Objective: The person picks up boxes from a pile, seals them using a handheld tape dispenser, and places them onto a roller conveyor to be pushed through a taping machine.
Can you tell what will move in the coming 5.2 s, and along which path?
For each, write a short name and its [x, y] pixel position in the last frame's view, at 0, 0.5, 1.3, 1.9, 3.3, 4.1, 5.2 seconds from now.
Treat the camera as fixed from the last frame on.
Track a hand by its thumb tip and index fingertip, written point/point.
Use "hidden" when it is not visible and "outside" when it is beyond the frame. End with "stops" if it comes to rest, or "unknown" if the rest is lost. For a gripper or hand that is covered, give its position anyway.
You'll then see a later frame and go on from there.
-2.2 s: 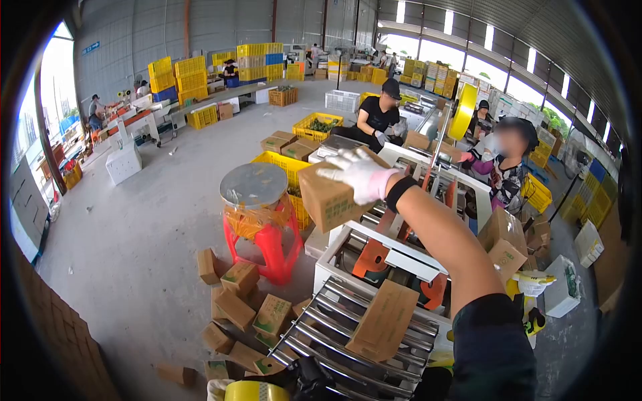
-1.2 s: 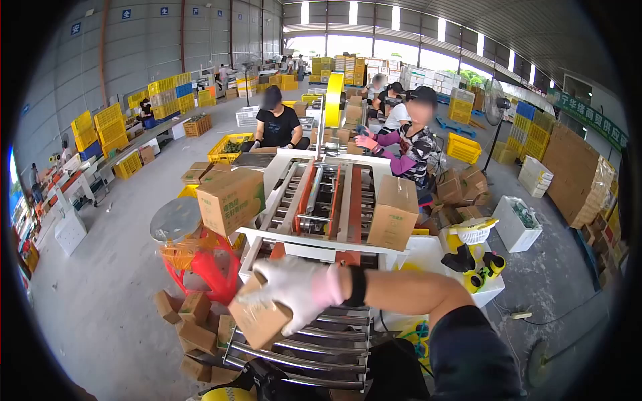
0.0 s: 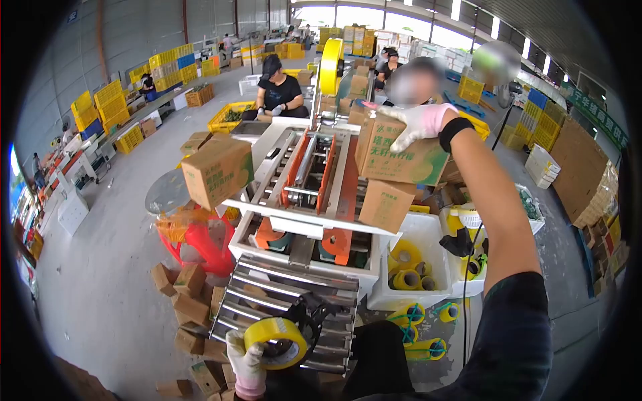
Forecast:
tape dispenser with yellow tape roll: [286, 336] [276, 346] [279, 375] [290, 381] [306, 392] [309, 383] [345, 368]
left hand: [260, 345]/[248, 333] [267, 357]/[246, 344] [289, 385]/[254, 368] [291, 391]/[261, 374] outside/[281, 383] [311, 391]/[281, 376] [327, 395]/[308, 374]
right hand: [396, 149]/[380, 107] [306, 339]/[297, 333] [307, 375]/[306, 371] [317, 376]/[312, 372] [338, 392]/[339, 388] [339, 380]/[335, 373] [355, 382]/[357, 336]

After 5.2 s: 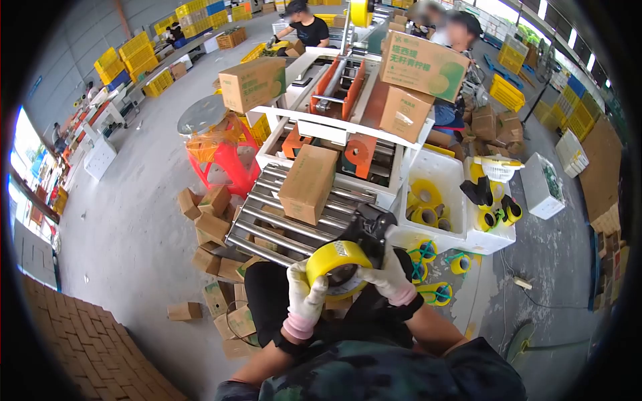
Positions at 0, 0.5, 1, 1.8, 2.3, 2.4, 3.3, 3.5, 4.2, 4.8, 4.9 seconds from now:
tape dispenser with yellow tape roll: [349, 256] [349, 282] [347, 311] [345, 314] [344, 307] [348, 310] [364, 286] [371, 278] [379, 237] [361, 270] [361, 275]
cardboard box with green print: [308, 183] [308, 183] [308, 183] [308, 183] [308, 183] [308, 183] [272, 253] [251, 253] [261, 153] [243, 182] [243, 182]
left hand: [326, 281]/[312, 259] [328, 302]/[324, 284] [322, 326]/[326, 318] [320, 322]/[320, 321] [324, 327]/[325, 322] [324, 332]/[327, 328] [279, 295]/[252, 254] [247, 286]/[218, 253] [250, 166]/[243, 159] [336, 285]/[336, 284] [336, 291]/[338, 288]
right hand: [357, 273]/[366, 229] [354, 300]/[358, 252] [352, 331]/[357, 279] [353, 322]/[341, 279] [353, 319]/[343, 274] [356, 324]/[346, 279] [369, 287]/[363, 255] [378, 282]/[374, 245] [384, 243]/[390, 209] [370, 285]/[367, 241] [373, 290]/[368, 248]

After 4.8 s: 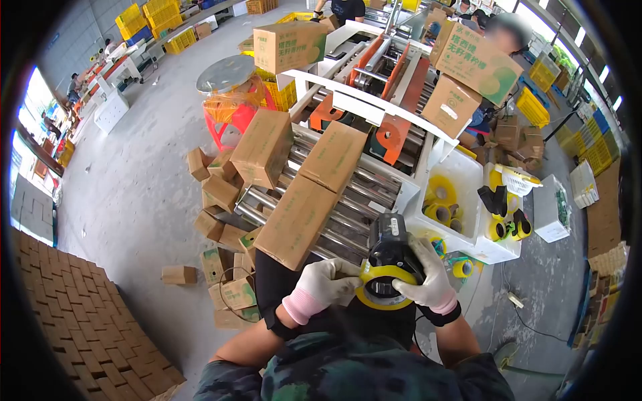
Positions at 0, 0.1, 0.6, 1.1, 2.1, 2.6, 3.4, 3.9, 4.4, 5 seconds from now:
tape dispenser with yellow tape roll: [389, 267] [389, 272] [398, 258] [393, 271] [396, 273] [428, 208] [389, 184] [342, 194] [296, 288] [357, 239]
cardboard box with green print: [333, 156] [333, 156] [333, 156] [333, 156] [333, 156] [333, 156] [337, 160] [271, 162] hidden hidden
left hand: [360, 280]/[358, 277] [358, 285]/[360, 281] [341, 269]/[345, 259] [354, 294]/[357, 288] [333, 253]/[364, 290] [260, 106]/[264, 110] [320, 174]/[316, 171] [257, 176]/[267, 160] [223, 275]/[269, 292] [218, 215]/[223, 215]
right hand: [397, 285]/[401, 236] [398, 289]/[402, 244] [406, 280]/[408, 235] [404, 291]/[401, 255] [413, 292]/[399, 259] [448, 227]/[433, 199] [389, 185]/[372, 169] [378, 211]/[336, 190] [333, 296]/[291, 271] [389, 251]/[354, 237]

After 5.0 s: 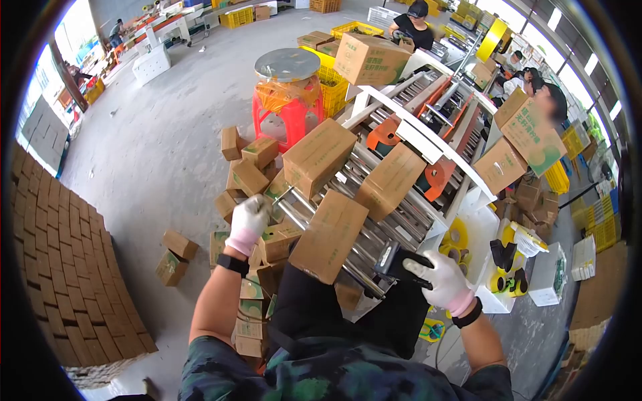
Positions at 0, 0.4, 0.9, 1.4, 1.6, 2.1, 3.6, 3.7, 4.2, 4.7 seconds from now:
tape dispenser with yellow tape roll: [403, 267] [369, 265] [399, 253] [453, 266] [444, 270] [439, 266] [323, 292] [324, 283] [341, 216] [362, 179]
cardboard box with green print: [328, 236] [320, 231] [249, 281] hidden hidden hidden hidden hidden hidden hidden
cardboard box with green print: [389, 181] [389, 181] [389, 181] [393, 218] [386, 221] [386, 221] [225, 271] [211, 276] hidden hidden
left hand: [266, 209]/[272, 210] [302, 224]/[305, 227] [349, 254]/[343, 234] [389, 264]/[384, 219] [415, 249]/[410, 249] [403, 228]/[418, 257] [262, 294]/[283, 299] [266, 276]/[299, 285] [318, 197]/[321, 199] [292, 152]/[292, 150]
right hand: [426, 283]/[404, 264] [376, 271]/[359, 246] [408, 269]/[402, 232] [455, 288]/[461, 256] [448, 289]/[453, 260] [449, 286]/[447, 262] [341, 300]/[315, 274] [348, 295]/[319, 276] [358, 238]/[344, 206] [376, 195]/[361, 174]

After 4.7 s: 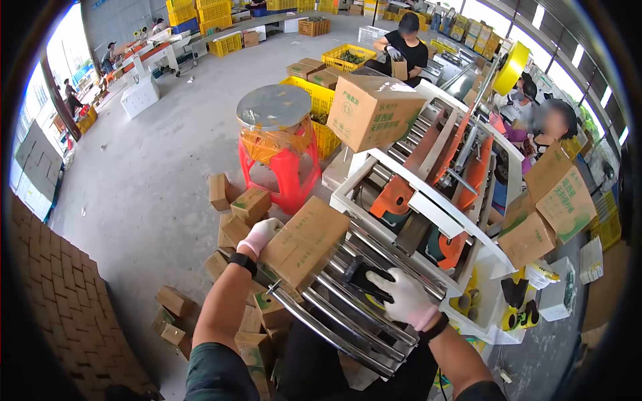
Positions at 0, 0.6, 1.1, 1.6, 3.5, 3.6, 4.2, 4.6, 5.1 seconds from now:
tape dispenser with yellow tape roll: [369, 281] [393, 355] [435, 397] hidden [418, 379] [414, 378] outside [400, 393] [436, 347]
cardboard box with green print: [560, 192] [560, 192] [560, 192] [558, 194] [371, 330] [359, 328] [284, 339] hidden hidden
cardboard box with green print: [304, 243] [336, 325] hidden hidden hidden hidden hidden hidden hidden
left hand: [283, 232]/[282, 227] [317, 322]/[320, 310] [326, 394]/[336, 387] [579, 184]/[558, 131] [359, 330]/[359, 325] [347, 329]/[357, 328] [322, 384]/[339, 374] [325, 374]/[351, 377] [403, 330]/[407, 331]
right hand: [386, 298]/[368, 277] [401, 353]/[375, 336] outside/[436, 378] outside/[495, 391] [422, 383]/[422, 356] [418, 385]/[419, 357] outside/[361, 391] outside/[406, 382] [451, 364]/[453, 351]

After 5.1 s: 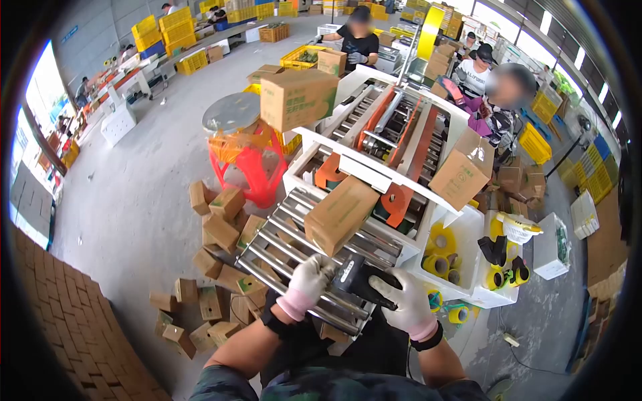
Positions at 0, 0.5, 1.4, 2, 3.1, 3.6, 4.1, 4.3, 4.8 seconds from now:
tape dispenser with yellow tape roll: [363, 281] [377, 234] [275, 336] [451, 333] [399, 330] [409, 318] [372, 325] [298, 324] [350, 303]
cardboard box with green print: [462, 170] [462, 170] [462, 170] [462, 170] [462, 170] [462, 170] [321, 292] [238, 302] hidden
cardboard box with green print: [342, 215] [342, 212] [226, 316] hidden hidden hidden hidden hidden hidden
left hand: [331, 267]/[334, 267] [323, 209]/[319, 207] [234, 301]/[252, 300] [458, 207]/[455, 143] [353, 308]/[360, 323] [292, 267]/[292, 272] [298, 283]/[309, 284] [255, 312]/[269, 310] [321, 288]/[326, 291]
right hand: [386, 300]/[373, 280] [388, 249]/[376, 229] [288, 341]/[254, 310] [451, 344]/[463, 308] [413, 348]/[409, 329] [428, 333]/[413, 319] [375, 330]/[364, 304] [315, 337]/[296, 309] [371, 320]/[351, 299]

